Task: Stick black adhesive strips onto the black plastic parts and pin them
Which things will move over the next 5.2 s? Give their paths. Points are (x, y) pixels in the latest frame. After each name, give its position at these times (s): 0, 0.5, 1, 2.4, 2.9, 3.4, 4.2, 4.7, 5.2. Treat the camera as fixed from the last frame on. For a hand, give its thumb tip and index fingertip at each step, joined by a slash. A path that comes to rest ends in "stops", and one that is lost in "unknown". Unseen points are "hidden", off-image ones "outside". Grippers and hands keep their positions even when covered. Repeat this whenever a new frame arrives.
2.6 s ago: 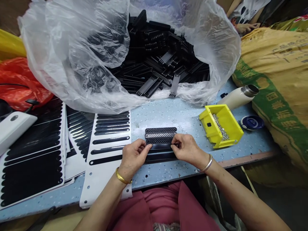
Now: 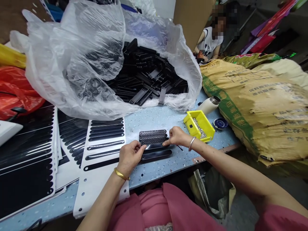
black adhesive strip: (103, 164) (103, 164) (103, 164) (89, 172) (94, 169) (176, 134) (157, 144) (156, 140) (154, 144)
white backing sheet of black strips: (103, 161) (103, 161) (103, 161) (103, 168) (102, 162) (100, 161) (96, 160) stops
left hand: (145, 145)/(142, 150) (147, 143)/(142, 151) (93, 166)/(87, 166) (86, 182)/(83, 178) (92, 176)/(86, 171) unknown
right hand: (163, 145)/(171, 141) (168, 138)/(174, 147) (165, 157)/(165, 158) (91, 172)/(91, 173) (102, 162)/(101, 167) (194, 143)/(192, 142) (172, 144)/(172, 141) (171, 140)/(171, 136) (166, 142)/(165, 140)

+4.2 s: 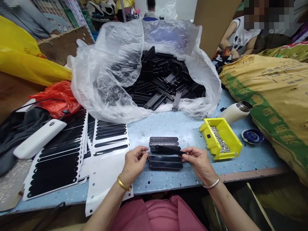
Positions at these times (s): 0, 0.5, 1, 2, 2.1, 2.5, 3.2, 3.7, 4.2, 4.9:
right hand: (182, 155)/(183, 151) (181, 150)/(182, 146) (175, 152)/(175, 149) (172, 151)/(173, 149) (173, 151)/(173, 149) (173, 151)/(173, 150) (174, 150)/(173, 150) (175, 150)/(174, 151) (175, 150)/(176, 149) (184, 143)/(188, 153)

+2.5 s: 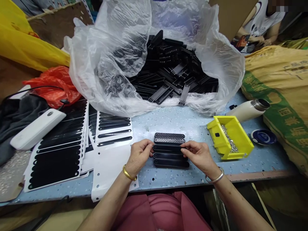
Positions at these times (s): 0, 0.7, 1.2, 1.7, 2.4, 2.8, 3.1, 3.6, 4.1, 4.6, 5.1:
black adhesive strip: (115, 141) (115, 141) (115, 141) (115, 141) (115, 141) (115, 141) (115, 141) (115, 141) (116, 152) (151, 136) (183, 141)
white backing sheet of black strips: (114, 151) (114, 151) (114, 151) (114, 151) (114, 151) (114, 151) (114, 153) (120, 161) (124, 160) (122, 154) (120, 153)
right hand: (181, 149)/(180, 148) (181, 147)/(179, 148) (181, 148)/(180, 148) (181, 148)/(183, 147) (191, 141)/(195, 152) (142, 205)/(147, 195) (126, 197)/(128, 192) (135, 222)/(126, 217) (103, 160)/(104, 160) (156, 136)/(158, 132) (200, 153)/(198, 145)

